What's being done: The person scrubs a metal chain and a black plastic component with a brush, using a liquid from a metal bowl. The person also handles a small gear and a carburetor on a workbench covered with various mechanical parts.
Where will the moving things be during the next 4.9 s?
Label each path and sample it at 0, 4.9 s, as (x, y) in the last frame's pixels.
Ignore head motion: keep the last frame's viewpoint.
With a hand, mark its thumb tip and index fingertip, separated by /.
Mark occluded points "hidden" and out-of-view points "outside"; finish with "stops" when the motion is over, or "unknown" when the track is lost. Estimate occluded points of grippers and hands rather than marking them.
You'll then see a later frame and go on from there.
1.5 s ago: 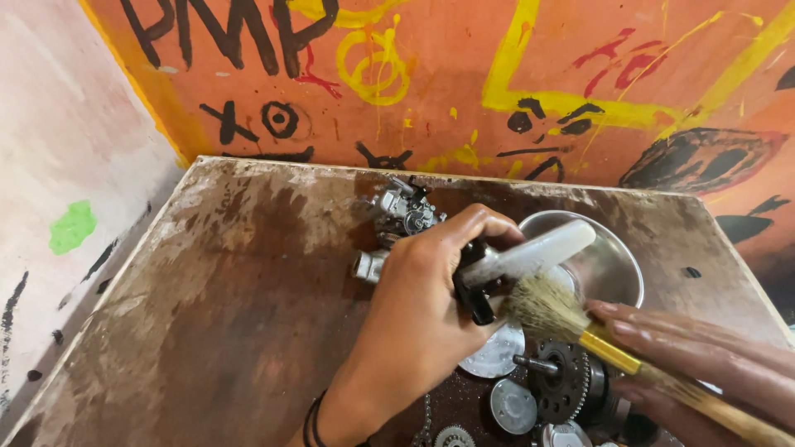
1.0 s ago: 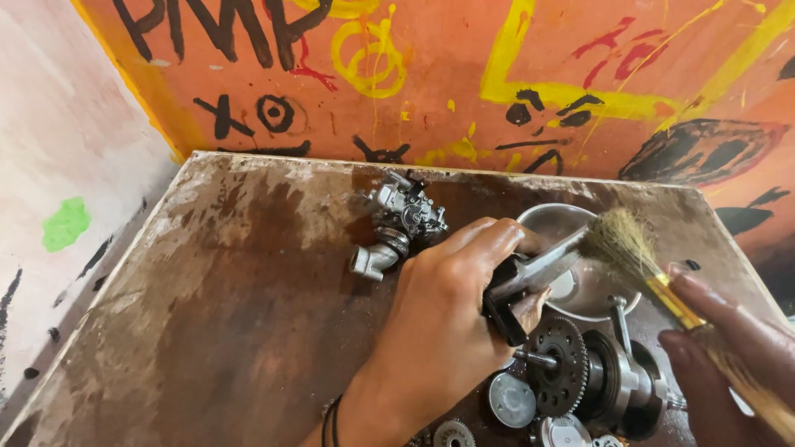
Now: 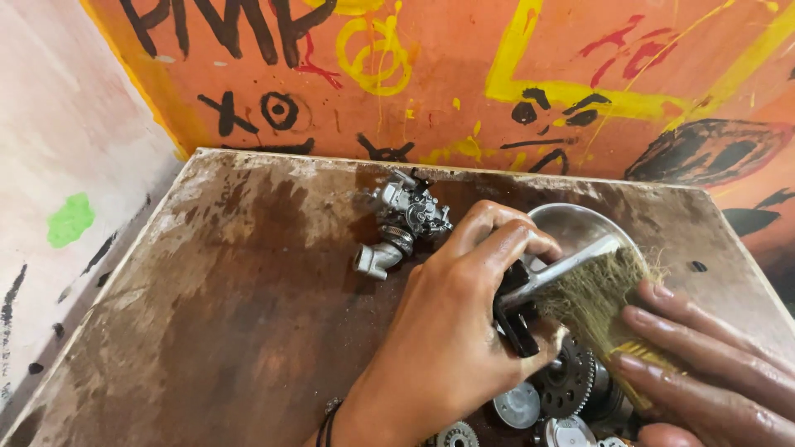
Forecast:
silver lever with black mount: (542, 281) (592, 291)
left hand: (561, 319)/(548, 241) (584, 324)/(550, 296)

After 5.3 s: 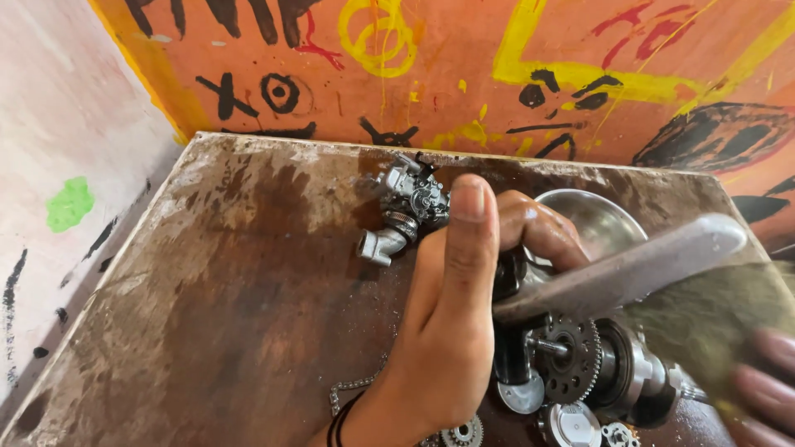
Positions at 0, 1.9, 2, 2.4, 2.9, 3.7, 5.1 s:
silver lever with black mount: (578, 292) (614, 277) (612, 303) (609, 302) (583, 299) (571, 276) (564, 286)
wooden paintbrush with red tip: (733, 348) hidden hidden hidden (596, 362) (618, 375) (551, 372)
left hand: (455, 191)/(562, 290) (585, 352)/(592, 214) (592, 321)/(601, 233) (603, 283)/(584, 238) (522, 209)/(576, 262) (444, 169)/(558, 259) (387, 197)/(543, 275)

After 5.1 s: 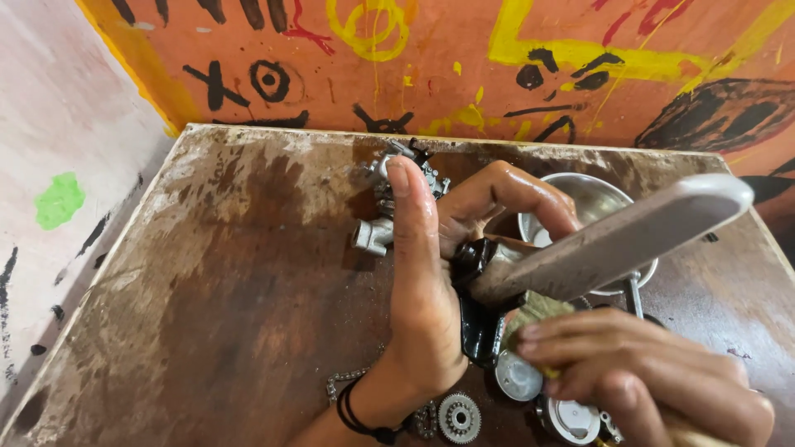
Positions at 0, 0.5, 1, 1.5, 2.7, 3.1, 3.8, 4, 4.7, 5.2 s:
silver lever with black mount: (571, 263) (582, 263) (583, 272) (581, 276) (581, 309) (430, 335) (367, 333) (352, 328) (335, 301) (368, 351)
wooden paintbrush with red tip: (555, 354) (569, 374) (560, 388) (524, 402) (619, 381) (616, 228) (613, 227) (611, 224) (601, 212) (619, 211)
left hand: (380, 172)/(548, 252) (383, 171)/(549, 255) (379, 171)/(557, 261) (380, 183)/(549, 277) (345, 185)/(537, 308) (457, 359)/(438, 307) (320, 346)/(400, 278) (314, 330)/(369, 285) (368, 343)/(396, 298) (348, 344)/(403, 280)
right hand: (614, 385)/(576, 407) (653, 395)/(602, 428) (676, 400)/(636, 440) (682, 420)/outside (685, 371)/(622, 389) (587, 224)/(581, 212) (576, 235)/(592, 223) (573, 239)/(578, 214) (583, 224)/(581, 213) (599, 227)/(590, 213)

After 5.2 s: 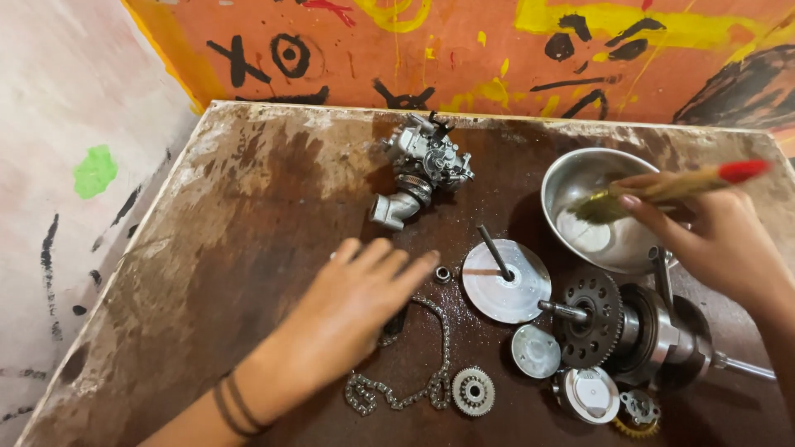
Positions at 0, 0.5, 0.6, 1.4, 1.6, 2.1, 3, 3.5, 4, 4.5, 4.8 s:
silver lever with black mount: (389, 325) (381, 301) (381, 303) (371, 306) (369, 308) (371, 304) (351, 291) stops
wooden paintbrush with red tip: (658, 191) (563, 313) (545, 303) (546, 316) (502, 327) (508, 328) (393, 273) (388, 247) (403, 241) (397, 246) (391, 251)
left hand: (370, 318)/(425, 256) (362, 328)/(364, 276) (359, 323)/(365, 279) (351, 325)/(367, 289) (353, 327)/(365, 294) (352, 332)/(356, 291) (336, 308)/(332, 280) (340, 307)/(336, 278) (348, 307)/(341, 282) stops
right hand: (635, 208)/(625, 193) (526, 342)/(502, 312) (507, 326)/(488, 297) (497, 318)/(483, 295) (468, 339)/(457, 320) (473, 339)/(461, 315) (389, 287)/(393, 269) (387, 273)/(395, 259) (383, 248)/(381, 227) (378, 261)/(375, 246) (374, 268)/(374, 251)

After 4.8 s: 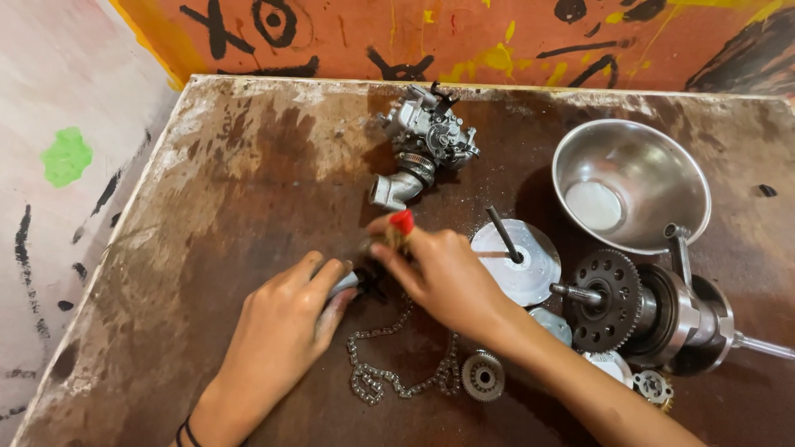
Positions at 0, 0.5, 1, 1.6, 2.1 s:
wooden paintbrush with red tip: (393, 236) (387, 238) (395, 235) (378, 256) (388, 244)

